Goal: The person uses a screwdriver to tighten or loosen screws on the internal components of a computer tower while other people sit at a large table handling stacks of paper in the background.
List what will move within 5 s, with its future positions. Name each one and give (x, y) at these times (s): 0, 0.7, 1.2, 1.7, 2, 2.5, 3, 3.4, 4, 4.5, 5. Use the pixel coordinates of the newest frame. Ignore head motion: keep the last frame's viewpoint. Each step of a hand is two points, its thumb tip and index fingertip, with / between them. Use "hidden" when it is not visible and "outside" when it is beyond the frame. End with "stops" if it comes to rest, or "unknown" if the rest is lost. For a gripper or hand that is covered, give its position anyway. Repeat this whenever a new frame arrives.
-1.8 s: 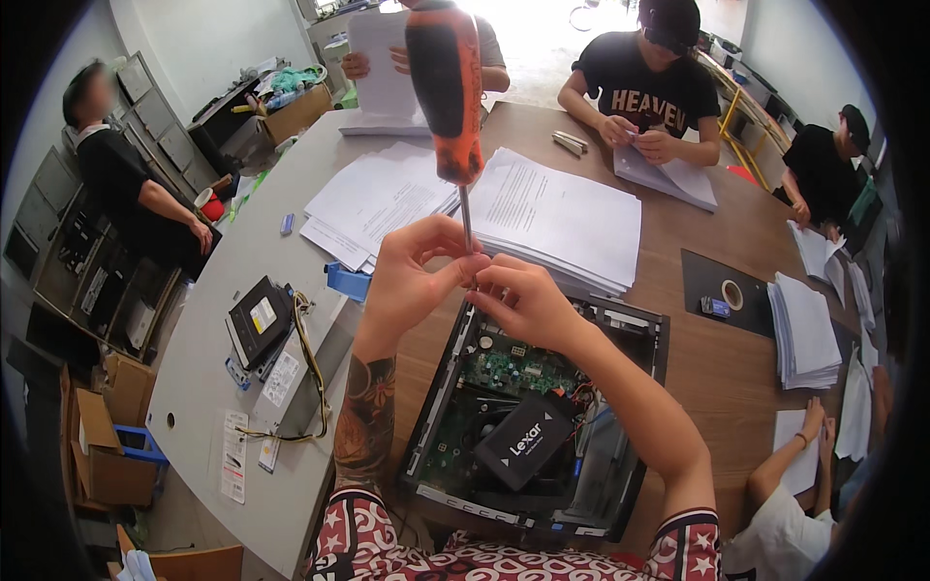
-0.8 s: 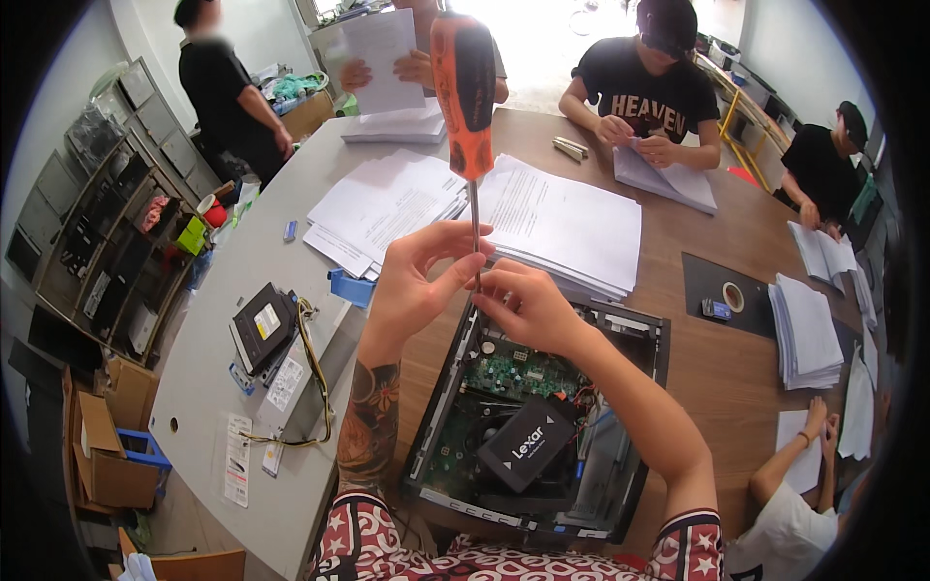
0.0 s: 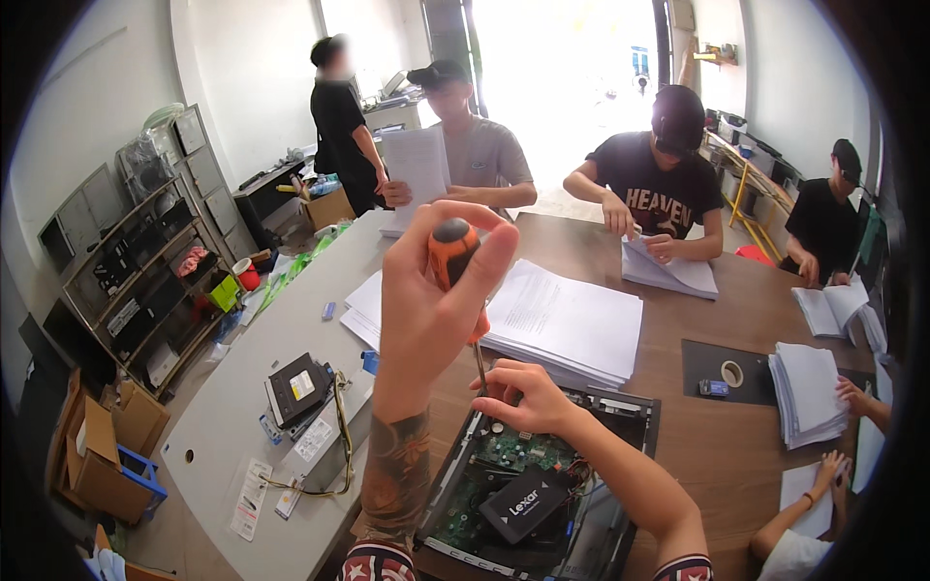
orange and black screwdriver: (465, 290) (502, 292) (499, 298) (480, 294) (508, 306) (495, 295) (509, 297) (518, 290) (498, 302) (504, 311) (501, 309)
left hand: (507, 227)/(493, 231) (504, 252)/(494, 190) (510, 297)/(500, 214) (508, 268)/(482, 197) (525, 286)/(505, 211) (525, 283)/(502, 206) (535, 279)/(528, 218) (521, 262)/(510, 199) (513, 267)/(498, 212) (521, 286)/(500, 216) (501, 282)/(505, 222)
right hand: (475, 405)/(477, 390) (488, 387)/(485, 381) (480, 395)/(495, 398) (476, 391)/(489, 391) (477, 394)/(489, 394) (480, 397)/(488, 391) (482, 392)/(492, 391) (486, 391)/(497, 391) (479, 394)/(492, 396) stops

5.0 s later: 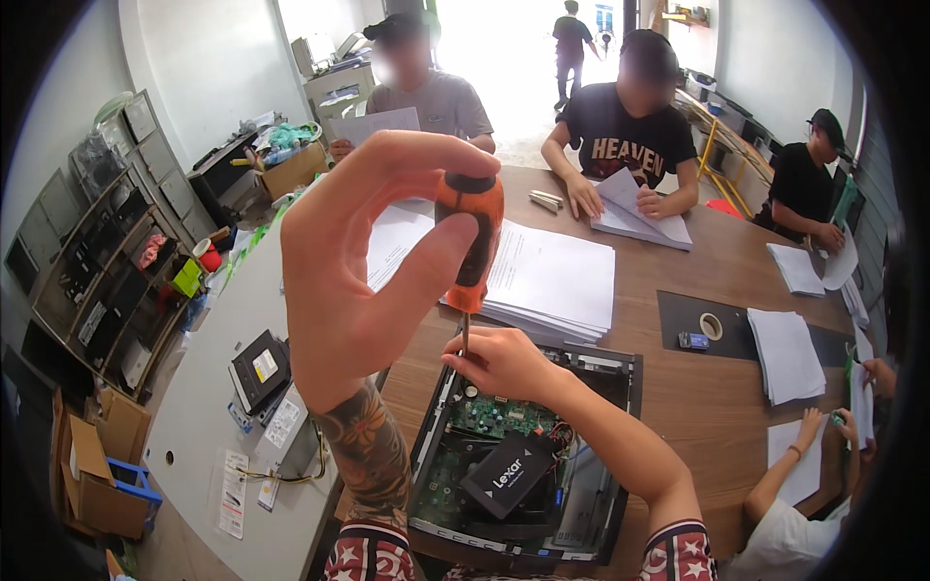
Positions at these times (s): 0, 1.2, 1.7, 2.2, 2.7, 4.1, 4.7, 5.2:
orange and black screwdriver: (469, 264) (487, 264) (478, 266) (468, 268) (508, 286) (467, 223) (447, 225) (433, 229)
left hand: (467, 230)/(469, 159) (471, 220)/(487, 160) (531, 169)/(550, 102) (502, 219)/(478, 136) (508, 260)/(523, 188) (487, 176)/(445, 116) (452, 312)/(463, 273) (448, 310)/(453, 293)
right hand: (449, 361)/(462, 360) (460, 224)/(475, 115) (572, 150)/(518, 113) (505, 192)/(483, 145) (541, 248)/(536, 177) (454, 347)/(448, 323) (449, 351)/(440, 337) (452, 357)/(462, 348)

